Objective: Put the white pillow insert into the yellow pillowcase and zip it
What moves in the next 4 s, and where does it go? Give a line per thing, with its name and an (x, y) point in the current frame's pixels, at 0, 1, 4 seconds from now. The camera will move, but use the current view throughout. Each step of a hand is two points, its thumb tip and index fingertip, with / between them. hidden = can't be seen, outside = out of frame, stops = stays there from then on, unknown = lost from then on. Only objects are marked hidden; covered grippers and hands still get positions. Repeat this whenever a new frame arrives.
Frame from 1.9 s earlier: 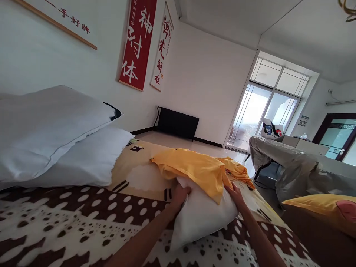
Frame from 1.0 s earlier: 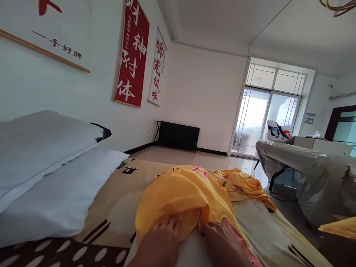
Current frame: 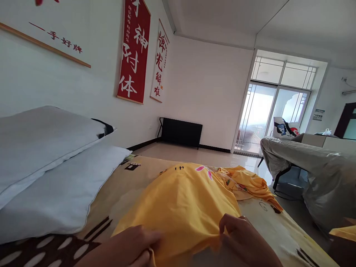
yellow pillowcase with carrot print: (181, 208) (185, 195) (190, 207)
left hand: (144, 258)/(148, 259) (169, 214)/(160, 214) (121, 205)/(137, 210)
right hand: (223, 244)/(220, 239) (225, 207)/(222, 213) (254, 211)/(247, 205)

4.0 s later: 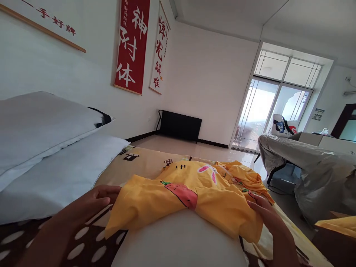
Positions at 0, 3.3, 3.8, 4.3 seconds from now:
white pillow insert: (181, 239) (181, 225) stops
yellow pillowcase with carrot print: (186, 197) (184, 186) (184, 186) (181, 184)
right hand: (248, 201)/(241, 196) (220, 235)/(224, 238) (219, 213)/(231, 226) (222, 213)/(222, 218)

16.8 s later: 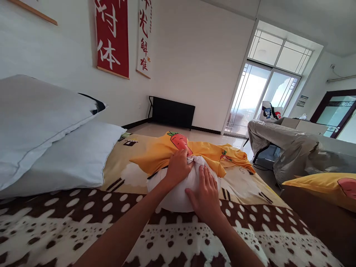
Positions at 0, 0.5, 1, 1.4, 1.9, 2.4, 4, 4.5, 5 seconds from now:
white pillow insert: (184, 189) (180, 192) (184, 186) (188, 177) (190, 183) (195, 173) (247, 171) (241, 186) (229, 174)
yellow pillowcase with carrot print: (178, 152) (179, 152) (186, 151) (187, 148) (190, 150) (201, 144) (234, 140) (210, 151) (210, 153)
left hand: (191, 159)/(189, 159) (190, 167)/(188, 165) (183, 159)/(186, 159) (183, 153)/(184, 153) (196, 167)/(196, 170) (174, 156)/(176, 152) (222, 145)/(228, 146) (234, 160)/(235, 160) (222, 168)/(225, 169)
right hand: (189, 191)/(199, 169) (185, 183)/(190, 168) (194, 175)/(199, 170) (183, 189)/(186, 174) (186, 184)/(191, 176) (200, 171)/(211, 161) (228, 163)/(244, 159) (221, 167)/(221, 164) unknown

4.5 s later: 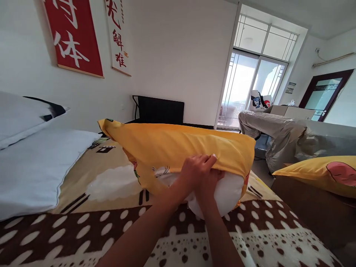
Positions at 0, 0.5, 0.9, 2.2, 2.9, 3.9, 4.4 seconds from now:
white pillow insert: (222, 189) (205, 179) (191, 169) hidden (178, 168) (183, 180) (185, 185)
yellow pillowcase with carrot print: (184, 152) (185, 155) (185, 138) (155, 151) (143, 136) (155, 158) (145, 151)
left hand: (209, 161)/(211, 160) (199, 171)/(204, 171) (170, 130)/(175, 133) (205, 167)/(201, 175) (167, 144)/(158, 157) (208, 195)/(212, 177) (194, 184)/(202, 176)

